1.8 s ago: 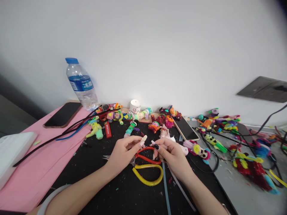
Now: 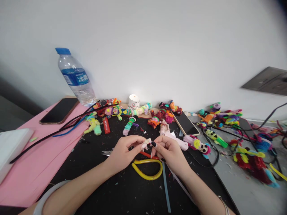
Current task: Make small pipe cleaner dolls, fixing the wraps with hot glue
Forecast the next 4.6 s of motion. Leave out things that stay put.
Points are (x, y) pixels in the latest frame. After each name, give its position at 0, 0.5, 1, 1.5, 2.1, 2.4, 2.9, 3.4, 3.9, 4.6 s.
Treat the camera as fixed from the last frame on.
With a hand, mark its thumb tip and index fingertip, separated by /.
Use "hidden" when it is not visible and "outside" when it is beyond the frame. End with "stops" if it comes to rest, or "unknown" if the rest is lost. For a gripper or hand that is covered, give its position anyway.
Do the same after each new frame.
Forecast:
small doll body with long pale pink pipe cleaner: (147, 143) (147, 143) (146, 144) (145, 144) (145, 147) (145, 150) (145, 149) (145, 154) (146, 147) (146, 144)
left hand: (145, 145)/(150, 145) (145, 145)/(148, 141) (146, 145)/(147, 142) (147, 143)/(147, 143) (146, 143)/(146, 148) (147, 145)/(146, 151) (147, 145)/(146, 150) (148, 149)/(145, 156) (146, 143)/(147, 145) (146, 140)/(146, 140)
right hand: (153, 142)/(154, 146) (152, 143)/(153, 146) (151, 146)/(152, 149) (151, 146)/(151, 148) (151, 149)/(152, 151) (150, 150)/(152, 152) (151, 150)/(152, 151) (150, 152)/(151, 154) (152, 147)/(152, 148) (154, 145)/(153, 148)

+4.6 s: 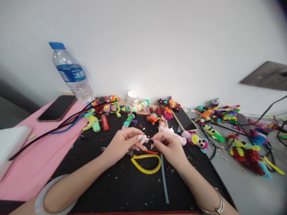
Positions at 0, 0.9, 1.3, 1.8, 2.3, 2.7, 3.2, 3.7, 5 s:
small doll body with long pale pink pipe cleaner: (145, 139) (144, 138) (144, 138) (143, 137) (136, 127) (135, 126) (144, 136) (147, 140) (147, 136)
pale pink hot glue gun: (168, 131) (168, 131) (168, 131) (168, 131) (166, 131) (166, 131) (169, 139) (158, 146) (170, 141)
left hand: (144, 136)/(144, 136) (144, 140)/(142, 134) (143, 139)/(143, 135) (143, 138)/(142, 136) (136, 127)/(136, 125) (136, 127)/(137, 125) (146, 136)/(142, 134) (148, 141)/(144, 138) (144, 139)/(144, 141)
right hand: (152, 140)/(152, 143) (151, 141)/(151, 143) (150, 142)/(150, 144) (150, 143)/(150, 144) (177, 137)/(172, 124) (173, 137)/(170, 128) (159, 141)/(160, 140) (150, 149)/(151, 142) (156, 145)/(156, 138)

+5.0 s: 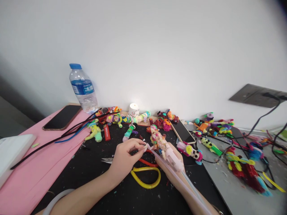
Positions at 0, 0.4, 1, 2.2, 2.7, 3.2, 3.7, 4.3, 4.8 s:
small doll body with long pale pink pipe cleaner: (147, 147) (147, 147) (148, 148) (141, 139) (140, 140) (140, 140) (140, 139) (138, 136) (148, 149)
pale pink hot glue gun: (169, 153) (170, 153) (172, 153) (167, 145) (164, 146) (163, 147) (163, 147) (163, 140) (164, 142)
left hand: (145, 150)/(145, 152) (143, 148)/(144, 154) (145, 150)/(144, 156) (140, 142)/(138, 143) (141, 143)/(139, 145) (141, 142)/(139, 144) (140, 141)/(139, 141) (138, 140)/(137, 140) (144, 152)/(147, 155)

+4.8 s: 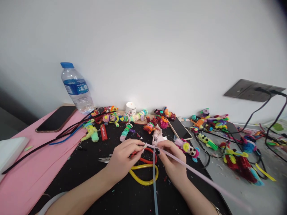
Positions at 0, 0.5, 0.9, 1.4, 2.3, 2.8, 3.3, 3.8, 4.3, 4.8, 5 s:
small doll body with long pale pink pipe cleaner: (145, 147) (142, 142) (143, 144) (145, 147) (148, 165) (150, 157) (149, 155) (150, 150) (147, 152) (144, 148) (144, 146)
left hand: (141, 150)/(144, 153) (141, 144)/(140, 144) (142, 144)/(141, 144) (143, 147)/(141, 145) (146, 167)/(143, 163) (145, 159)/(147, 164) (143, 156)/(147, 158) (143, 153)/(142, 155) (146, 156)/(145, 154) (144, 150)/(140, 147) (144, 148)/(141, 143)
right hand: (159, 150)/(157, 146) (153, 152)/(148, 153) (153, 153)/(148, 152) (152, 152)/(153, 152) (153, 156)/(154, 155) (155, 151)/(153, 151) (155, 153)/(153, 152) (157, 151)/(154, 150) (156, 152)/(152, 154) (157, 154)/(151, 153) (155, 155)/(151, 153)

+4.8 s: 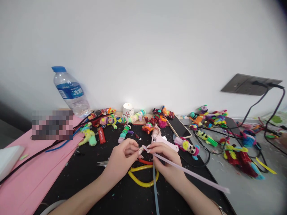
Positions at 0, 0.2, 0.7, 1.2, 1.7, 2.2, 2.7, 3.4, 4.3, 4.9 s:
left hand: (142, 152)/(138, 149) (142, 149)/(139, 145) (141, 147)/(140, 142) (141, 147)/(140, 143) (142, 147)/(140, 143) (146, 153)/(145, 144) (147, 156)/(147, 146) (145, 152)/(147, 151) (145, 152)/(148, 152) (143, 152)/(149, 150)
right hand: (156, 155)/(149, 154) (154, 156)/(149, 155) (153, 156)/(148, 155) (152, 156)/(148, 155) (152, 158)/(147, 156) (153, 152)/(154, 152) (151, 155)/(153, 161) (150, 154)/(152, 160) (151, 155)/(151, 161) (152, 157)/(153, 164)

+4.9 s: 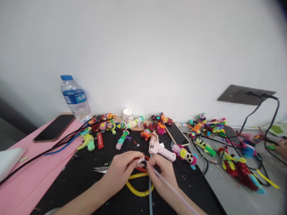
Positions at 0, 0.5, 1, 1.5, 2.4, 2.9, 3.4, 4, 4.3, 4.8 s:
small doll body with long pale pink pipe cleaner: (141, 160) (134, 149) (128, 141) (132, 144) (132, 146) (132, 146) (127, 140) stops
pale pink hot glue gun: (157, 148) (154, 146) (159, 145) (161, 152) (157, 153) (159, 152) (158, 144) (159, 148) (157, 148) (156, 149)
orange and dark red pipe cleaner doll: (146, 134) (146, 134) (146, 134) (146, 134) (146, 134) (146, 134) (146, 134) (146, 134) (146, 134) (139, 131)
left hand: (139, 158)/(145, 157) (133, 147)/(135, 145) (130, 141)/(127, 136) (133, 144)/(132, 141) (133, 147)/(132, 143) (132, 146)/(132, 141) (127, 142)/(127, 137) stops
right hand: (148, 164)/(148, 171) (156, 156)/(152, 147) (163, 152)/(162, 144) (156, 158)/(152, 154) (154, 158)/(152, 161) (155, 156)/(150, 153) (161, 150)/(163, 141) (165, 156)/(166, 147) (160, 141)/(157, 131) (146, 131)/(141, 125)

